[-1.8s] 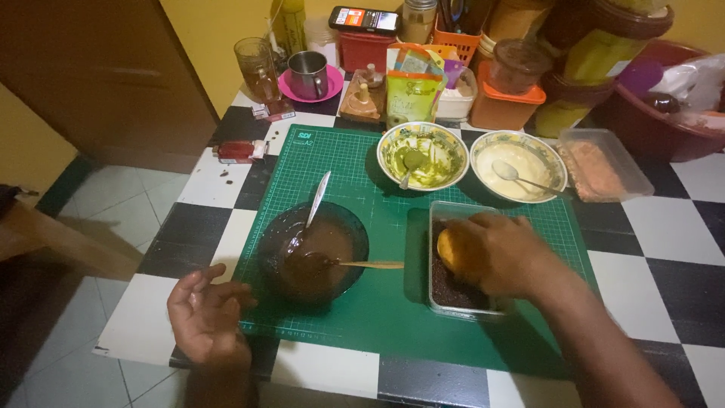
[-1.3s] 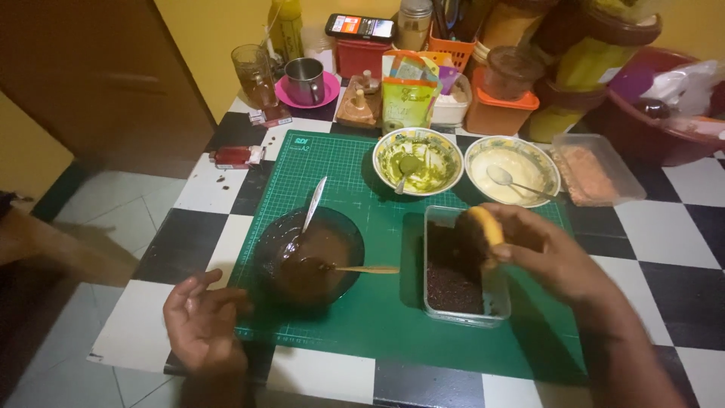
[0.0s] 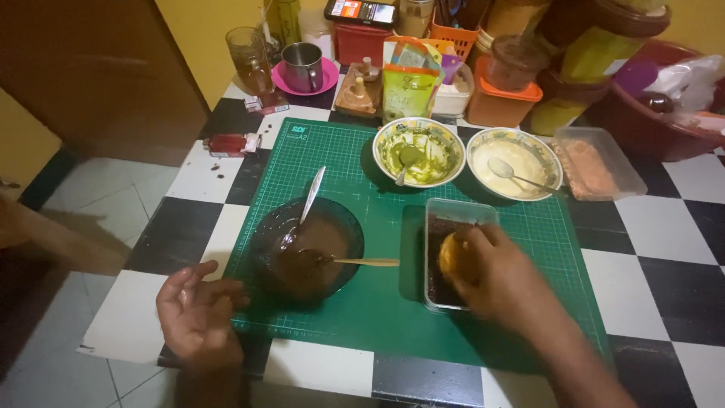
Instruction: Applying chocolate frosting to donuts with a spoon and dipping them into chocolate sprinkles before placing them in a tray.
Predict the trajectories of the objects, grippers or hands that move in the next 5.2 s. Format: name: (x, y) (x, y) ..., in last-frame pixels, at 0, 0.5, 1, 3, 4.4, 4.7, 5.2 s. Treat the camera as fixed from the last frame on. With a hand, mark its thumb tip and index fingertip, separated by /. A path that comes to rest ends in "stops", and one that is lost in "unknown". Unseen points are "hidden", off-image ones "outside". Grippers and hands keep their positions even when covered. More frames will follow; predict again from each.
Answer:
donut with chocolate sprinkles: (454, 256) (459, 254) (500, 231) (493, 179) outside outside outside
left hand: (238, 319)/(196, 277) (236, 300)/(191, 273) (213, 344)/(187, 279) unknown
right hand: (454, 281)/(460, 237) (456, 278)/(455, 238) (523, 245)/(498, 210) (528, 188)/(505, 158) outside outside outside/(708, 33)

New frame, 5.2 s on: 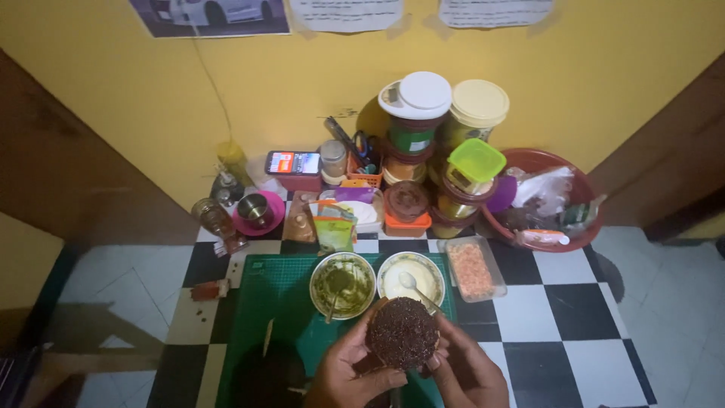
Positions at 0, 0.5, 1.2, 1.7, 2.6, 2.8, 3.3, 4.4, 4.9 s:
donut with chocolate sprinkles: (402, 332) (397, 333) (463, 360) outside outside outside hidden hidden hidden
left hand: (406, 371)/(390, 301) (399, 373)/(382, 302) outside/(457, 323) outside outside unknown
right hand: (429, 353)/(437, 316) (428, 357)/(441, 321) (492, 402)/(503, 367) outside outside outside unknown

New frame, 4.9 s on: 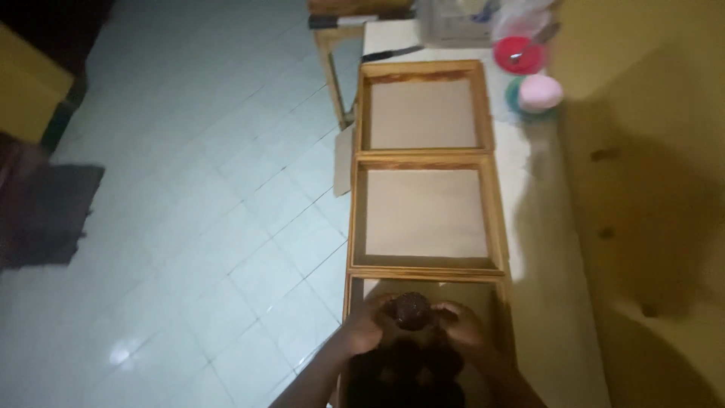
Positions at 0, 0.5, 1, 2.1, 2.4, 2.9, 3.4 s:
donut with chocolate sprinkles: (411, 311) (402, 311) (389, 315) (376, 320) stops
left hand: (407, 325)/(413, 304) (404, 319)/(407, 306) (378, 333)/(380, 297) outside/(282, 385) outside/(278, 392) outside/(282, 391) outside/(284, 386)
right hand: (440, 323)/(429, 311) (422, 316)/(420, 319) (412, 315)/(404, 306) (396, 331)/(375, 297) (392, 336)/(375, 299) (393, 333)/(386, 302) (392, 337)/(386, 307)

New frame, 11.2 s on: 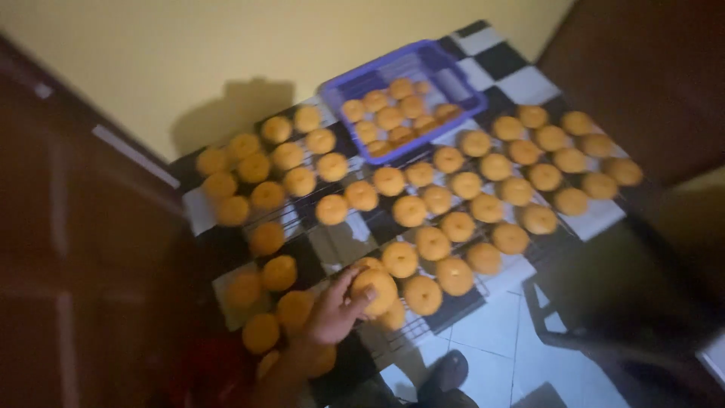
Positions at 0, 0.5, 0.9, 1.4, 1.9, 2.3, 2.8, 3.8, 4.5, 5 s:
golden donut: (374, 291) outside outside outside outside outside outside outside outside outside
left hand: (371, 287)/(370, 269) outside/(636, 335) outside outside outside outside outside outside outside outside

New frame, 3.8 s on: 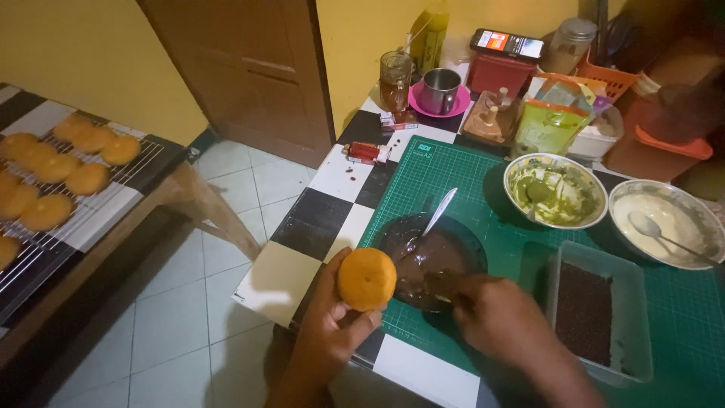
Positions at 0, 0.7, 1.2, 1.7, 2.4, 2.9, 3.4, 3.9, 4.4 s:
golden donut: (367, 279) (395, 270) (418, 278) (413, 277) (417, 289) (410, 288) (411, 291) (405, 284) (402, 286)
metal frosting spoon: (442, 296) (476, 264) (463, 266) (464, 290) (460, 292) (461, 291) (449, 308) (445, 307) (442, 305)
left hand: (387, 316)/(354, 250) (408, 308)/(380, 246) (430, 319)/(408, 252) (424, 317)/(405, 252) (432, 335)/(407, 258) (426, 332)/(399, 263) (422, 334)/(399, 255) (425, 330)/(379, 248) (431, 329)/(374, 246)
right hand: (458, 310)/(436, 289) (509, 279)/(493, 278) (495, 291)/(483, 278) (498, 320)/(487, 309) (487, 322)/(479, 308) (498, 322)/(484, 309) (486, 336)/(468, 315) (482, 337)/(467, 318) (477, 332)/(462, 318)

